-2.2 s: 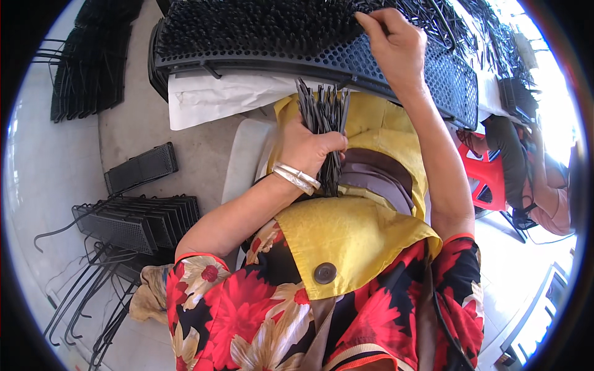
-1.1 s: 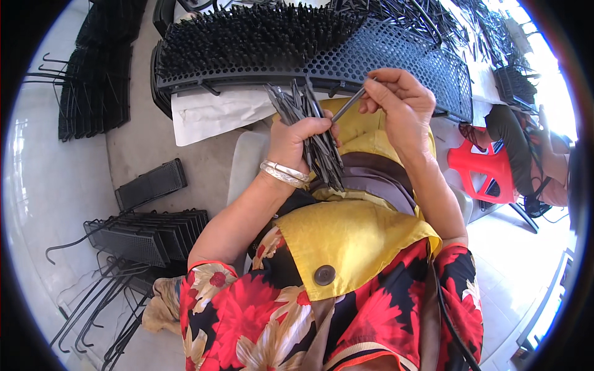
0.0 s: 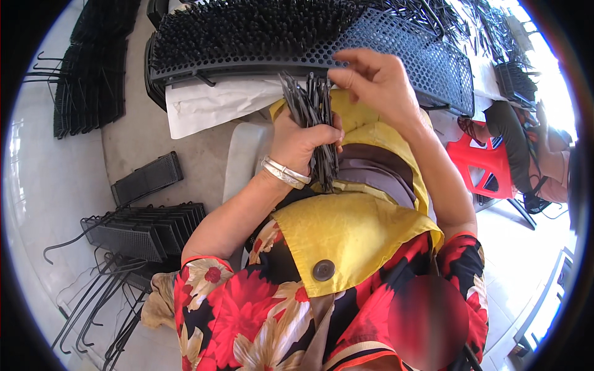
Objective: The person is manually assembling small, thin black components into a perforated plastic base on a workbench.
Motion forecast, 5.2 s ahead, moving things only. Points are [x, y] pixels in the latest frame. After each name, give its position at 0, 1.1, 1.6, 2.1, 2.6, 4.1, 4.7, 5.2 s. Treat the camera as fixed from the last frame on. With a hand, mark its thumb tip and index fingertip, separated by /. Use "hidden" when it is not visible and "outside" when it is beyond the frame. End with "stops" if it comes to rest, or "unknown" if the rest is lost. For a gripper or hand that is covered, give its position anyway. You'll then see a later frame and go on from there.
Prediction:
thin black stick: hidden hidden hidden [342, 104] [352, 23] hidden hidden hidden
thin black stick: hidden hidden hidden hidden hidden [347, 108] [352, 33] hidden
right hand: [336, 70]/[340, 60] [360, 14]/[362, 9] [330, 29]/[330, 23] [349, 77]/[347, 77] [373, 7]/[379, 4] [355, 88]/[353, 84] [373, 25]/[376, 18] [327, 37]/[328, 34]

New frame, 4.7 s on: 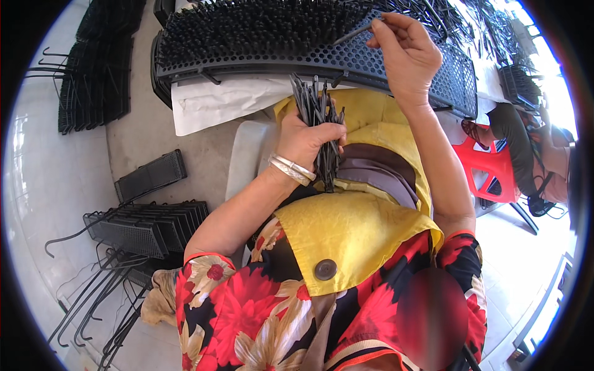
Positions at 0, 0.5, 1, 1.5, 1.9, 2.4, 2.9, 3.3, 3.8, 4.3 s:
thin black stick: hidden hidden [347, 89] [350, 28] [335, 33] hidden hidden hidden hidden hidden
thin black stick: hidden hidden hidden hidden hidden hidden [332, 99] [355, 59] [323, 42] hidden
right hand: [376, 25]/[378, 19] [330, 37]/[331, 34] [362, 62]/[360, 63] [367, 21]/[371, 13] [354, 20]/[355, 17] [336, 40]/[335, 35] [339, 82]/[337, 84] [385, 41]/[382, 38] [337, 31]/[338, 27] [316, 35]/[318, 34]

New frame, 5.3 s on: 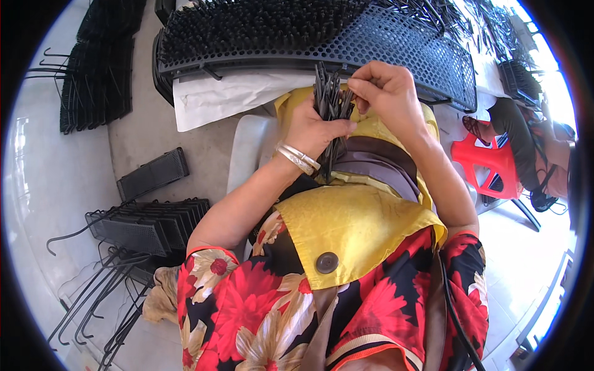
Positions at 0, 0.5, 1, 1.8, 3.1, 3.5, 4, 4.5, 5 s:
bundle of thin black sticks: [330, 120] [336, 126] [332, 127] [325, 129] [321, 130] [322, 126] [324, 129] stops
thin black stick: [348, 104] [355, 103] [374, 70] hidden hidden hidden hidden hidden hidden
thin black stick: hidden hidden hidden hidden [369, 76] [322, 35] hidden hidden hidden
thin black stick: hidden hidden hidden hidden hidden hidden hidden [356, 98] [330, 40]
left hand: [356, 129]/[349, 104] [360, 137]/[351, 115] [353, 132]/[344, 111] [343, 129]/[338, 118] [337, 121]/[338, 127] [339, 121]/[337, 124] [342, 123]/[340, 125] [348, 127]/[345, 125] [348, 130]/[343, 129]
right hand: [350, 87]/[353, 91] [360, 82]/[360, 84] [402, 43]/[392, 44] [328, 22]/[334, 23] [395, 58]/[396, 55] [338, 18]/[344, 15] [319, 44]/[323, 37] [367, 67]/[364, 70] [348, 21]/[349, 20]

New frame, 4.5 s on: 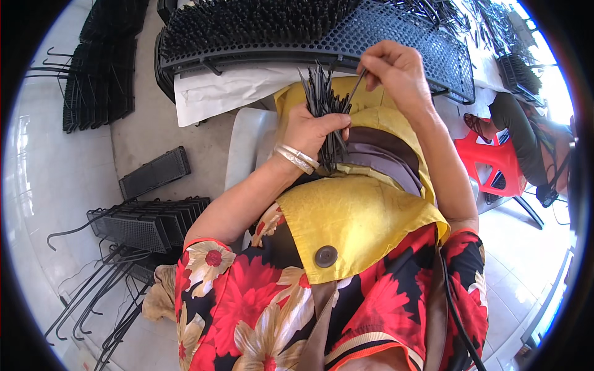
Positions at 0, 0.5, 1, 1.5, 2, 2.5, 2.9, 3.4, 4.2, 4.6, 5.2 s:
bundle of thin black sticks: [327, 118] [326, 121] [328, 120] [357, 114] [372, 83] [367, 101] stops
thin black stick: [355, 89] [326, 33] hidden hidden hidden hidden hidden hidden hidden hidden hidden
thin black stick: hidden hidden hidden [384, 92] [400, 65] outside outside [370, 1] outside hidden hidden
thin black stick: hidden hidden hidden hidden hidden hidden hidden hidden [397, 12] [369, 2] hidden
left hand: [346, 118]/[344, 117] [347, 121]/[342, 121] [350, 122]/[347, 117] [375, 131]/[380, 111] [388, 90]/[394, 80] [385, 112]/[386, 98] [389, 108]/[388, 100] [388, 110]/[387, 100] [383, 104]/[384, 94] [384, 108]/[383, 96] [388, 108]/[388, 96]
right hand: [364, 58]/[361, 62] [343, 13]/[344, 12] [331, 58]/[332, 51] [382, 76]/[380, 80] [403, 50]/[400, 50] outside outside [378, 2]/[378, 1] [410, 2]/[411, 0] outside [375, 38]/[372, 39]

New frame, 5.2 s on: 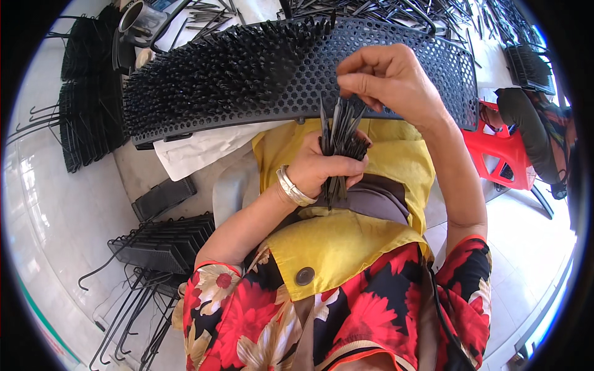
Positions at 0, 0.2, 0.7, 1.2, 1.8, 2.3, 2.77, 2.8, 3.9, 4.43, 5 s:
thin black stick: hidden [342, 121] [349, 108] [340, 27] hidden hidden hidden hidden hidden hidden hidden
thin black stick: hidden hidden hidden hidden hidden [335, 116] [347, 118] [349, 116] hidden hidden hidden
thin black stick: hidden hidden hidden hidden hidden hidden hidden hidden hidden [349, 108] [359, 96]
left hand: [361, 165]/[365, 143] [358, 173]/[367, 149] [359, 159]/[358, 139] [359, 160]/[360, 141] [360, 164]/[362, 143] [360, 162]/[363, 138] [358, 157]/[360, 135] [358, 157]/[359, 134] [358, 160]/[359, 137] [361, 159]/[360, 139] [359, 155]/[356, 135]
right hand: [344, 77]/[342, 73] [351, 92]/[346, 94] [378, 76]/[371, 76] [367, 13]/outside [338, 30]/[342, 31] [345, 101]/[349, 101] [357, 94]/[358, 92] [362, 88]/[363, 87] [334, 70]/[338, 56] [356, 86]/[358, 82] [380, 65]/[383, 63]

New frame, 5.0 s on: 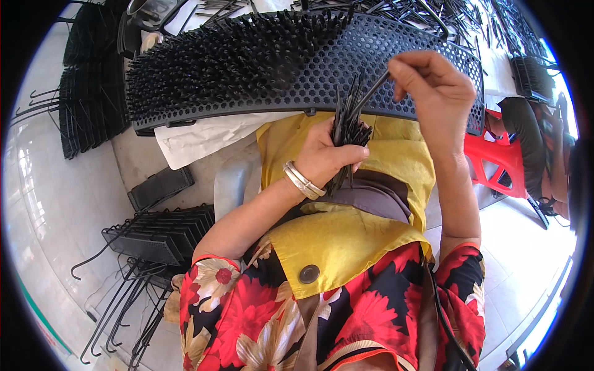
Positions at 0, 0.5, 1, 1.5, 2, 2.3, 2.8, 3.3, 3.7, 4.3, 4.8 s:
thin black stick: [371, 93] [350, 28] hidden hidden hidden hidden hidden hidden hidden hidden hidden
thin black stick: hidden hidden hidden hidden hidden hidden hidden [349, 121] [350, 41] hidden hidden
left hand: [367, 152]/[364, 132] [368, 152]/[366, 134] [368, 153]/[367, 131] [367, 153]/[365, 133] [368, 152]/[366, 136] [370, 158]/[371, 137] stops
right hand: [395, 64]/[397, 62] [372, 11]/[378, 4] [351, 45]/[356, 46] [386, 14]/[385, 8] [335, 48]/[336, 38] [368, 62]/[366, 61] [341, 37]/[340, 29] [346, 93]/[351, 89] [377, 15]/[379, 17] [322, 38]/[324, 30] [360, 62]/[367, 60]

